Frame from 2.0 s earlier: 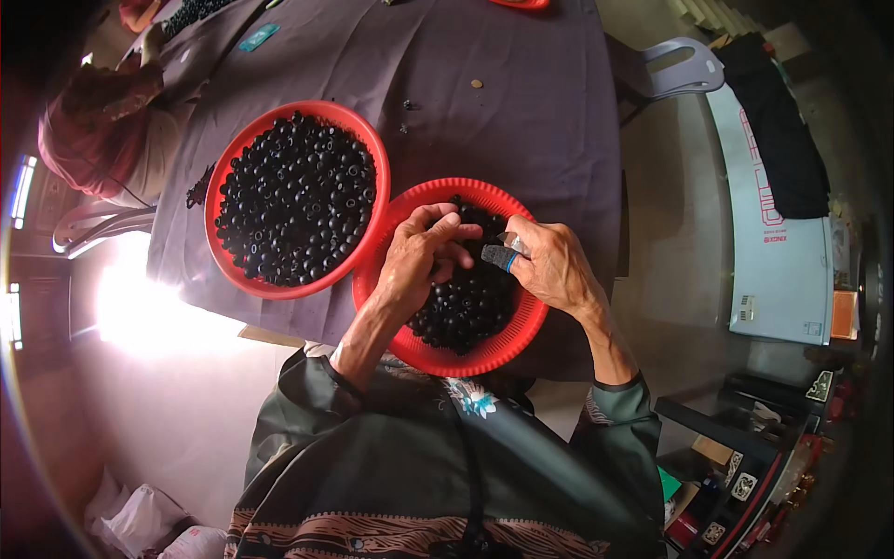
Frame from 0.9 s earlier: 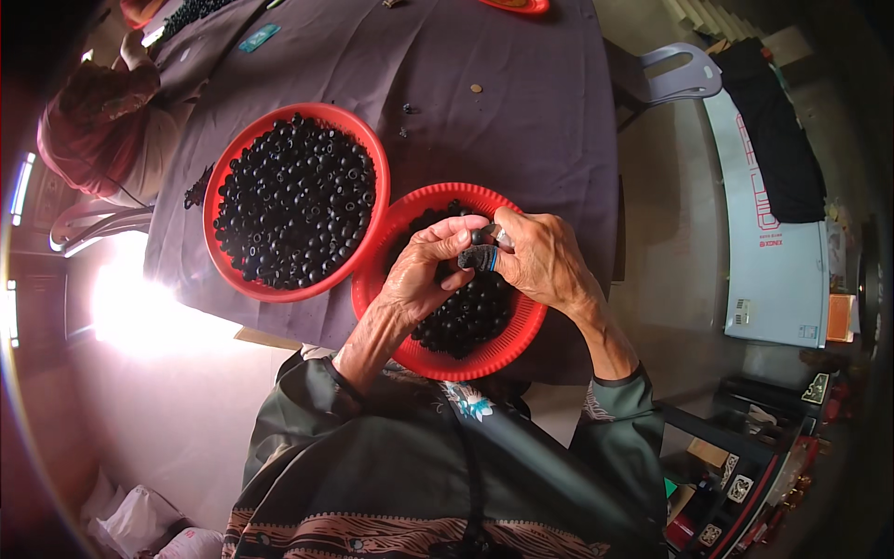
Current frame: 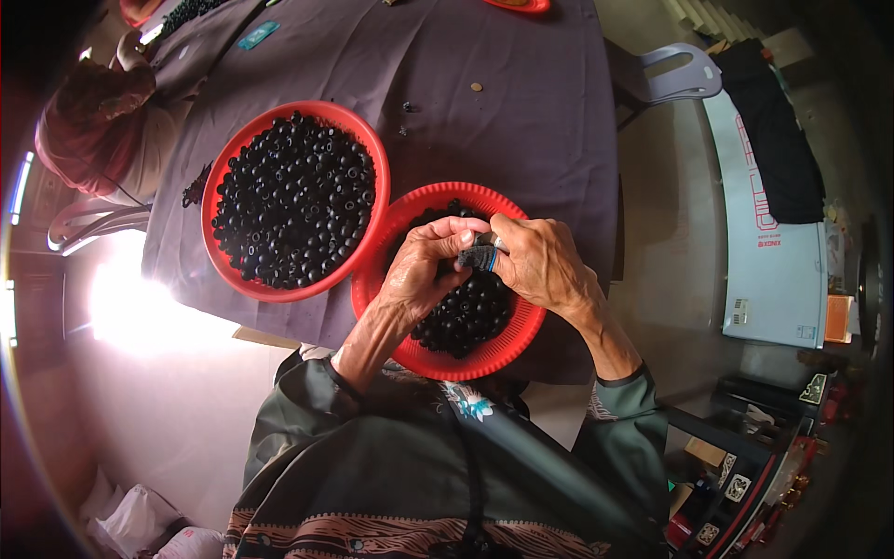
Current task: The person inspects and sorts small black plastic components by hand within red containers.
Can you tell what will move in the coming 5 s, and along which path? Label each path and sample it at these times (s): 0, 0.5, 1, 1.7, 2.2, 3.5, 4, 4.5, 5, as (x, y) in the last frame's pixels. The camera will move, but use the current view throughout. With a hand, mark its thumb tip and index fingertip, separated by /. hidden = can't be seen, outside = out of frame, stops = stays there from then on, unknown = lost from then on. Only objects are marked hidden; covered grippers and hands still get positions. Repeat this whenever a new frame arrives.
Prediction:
small metal trimming knife: (494, 240) (497, 239) (496, 238) (507, 239) (483, 243) (513, 228) (499, 232) (491, 221) (487, 225)
black plastic bead: hidden hidden hidden (456, 247) (442, 246) (469, 216) (468, 210) (465, 218) (464, 223)
left hand: (473, 231)/(483, 228) (472, 230)/(482, 227) (470, 230)/(480, 227) (451, 223)/(462, 209) (453, 216)/(461, 201) (453, 210)/(471, 210) (455, 208)/(468, 197) (449, 211)/(467, 202) (451, 216)/(468, 211)
right hand: (484, 245)/(507, 241) (479, 244)/(508, 239) (483, 245)/(505, 240) (506, 249)/(521, 243) (482, 247)/(474, 220) (488, 231)/(486, 201) (491, 224)/(483, 207) (475, 235)/(497, 223) (466, 244)/(494, 223)

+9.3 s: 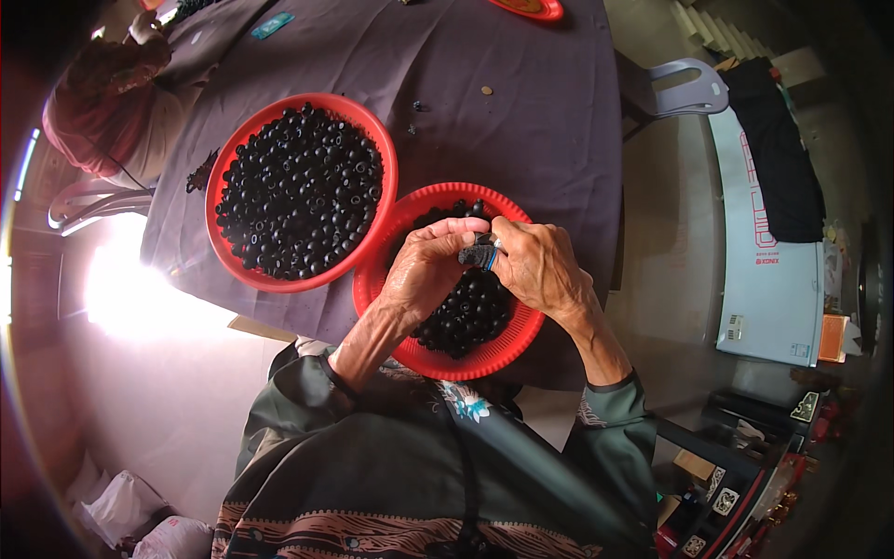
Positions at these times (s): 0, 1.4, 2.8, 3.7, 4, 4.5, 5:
small metal trimming knife: (493, 240) (493, 240) (498, 248) (513, 236) (480, 224) (451, 272) (454, 275)
left hand: (467, 234)/(481, 225) (471, 234)/(483, 224) (453, 233)/(460, 231) (354, 203)/(349, 168) (356, 213)/(346, 185) (330, 172)/(324, 162) (281, 162)/(303, 146)
right hand: (492, 246)/(506, 244) (488, 246)/(505, 244) (490, 261)/(491, 241) (493, 239)/(509, 230) (484, 231)/(489, 223) (463, 282)/(451, 258) (466, 283)/(452, 261)

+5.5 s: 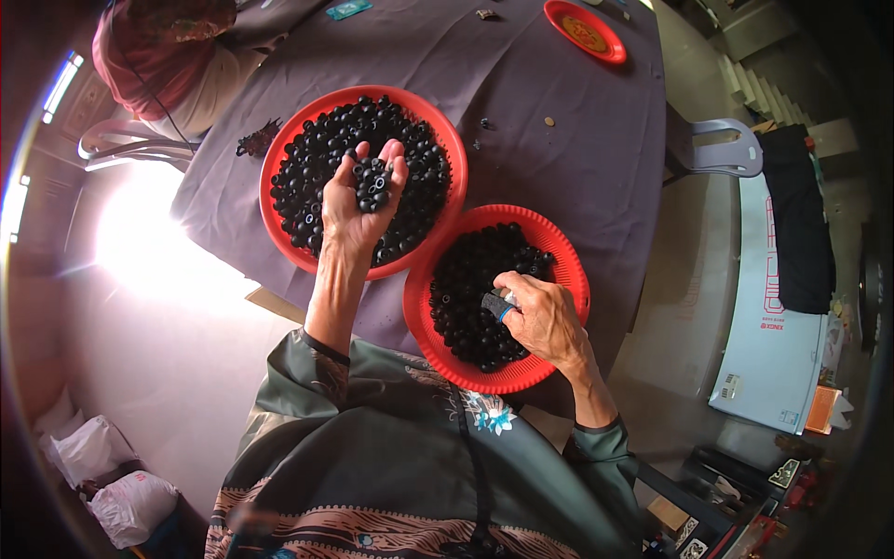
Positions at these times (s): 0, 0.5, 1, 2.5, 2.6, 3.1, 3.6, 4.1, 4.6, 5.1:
small metal trimming knife: (506, 296) (504, 296) (505, 293) (577, 273) (569, 276) (577, 274) (574, 275) (567, 266) (573, 274) (573, 272)
handful of black plastic beads: (370, 183) (366, 179) (377, 193) (521, 286) stops
left hand: (348, 155)/(371, 139) (345, 154)/(370, 131) (353, 164)/(376, 148) (541, 243)/(548, 252) (540, 243)/(546, 251) (544, 246)/(549, 252) (542, 249)/(549, 247) (538, 260)/(547, 250) (536, 255)/(545, 245) (538, 250)/(548, 246)
right hand: (514, 306)/(504, 284) (511, 306)/(502, 284) (511, 302)/(503, 281) (556, 268)/(563, 251) (558, 268)/(563, 251) (556, 277)/(557, 242) (552, 268)/(557, 244) (538, 279)/(566, 262) (560, 271)/(562, 246) (569, 273)/(561, 241)

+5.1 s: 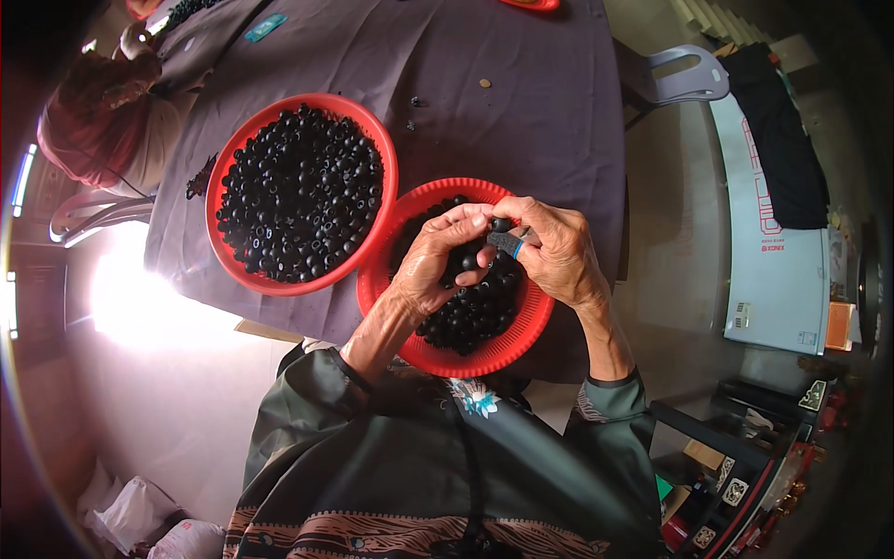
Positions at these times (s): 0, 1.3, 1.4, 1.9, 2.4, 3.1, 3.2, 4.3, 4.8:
small metal trimming knife: (524, 233) (510, 228) (509, 226) (505, 229) (501, 233) (506, 230) (505, 229) (520, 231) (521, 232)
right hand: (523, 235)/(500, 204) (498, 240)/(515, 224) (504, 238)/(521, 230) (496, 238)/(515, 227) (494, 241)/(510, 236) (494, 240)/(517, 230) (499, 239)/(518, 231) (514, 240)/(528, 231) (520, 239)/(519, 226)

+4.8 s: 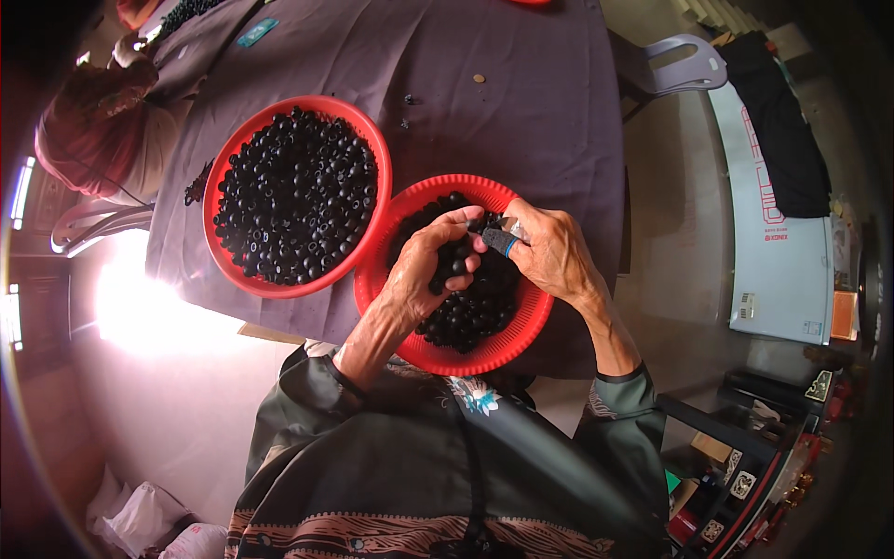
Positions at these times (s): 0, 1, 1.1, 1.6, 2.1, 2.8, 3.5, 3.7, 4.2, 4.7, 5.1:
small metal trimming knife: (514, 228) (506, 233) (512, 229) (503, 238) (506, 226) (499, 230) (496, 234) (505, 225) stops
right hand: (514, 235)/(512, 223) (504, 241)/(478, 215) (503, 235)/(485, 206) (501, 236)/(488, 215) (479, 246)/(514, 225) (484, 238)/(510, 229) (481, 240)/(508, 232) (483, 237)/(516, 226) stops

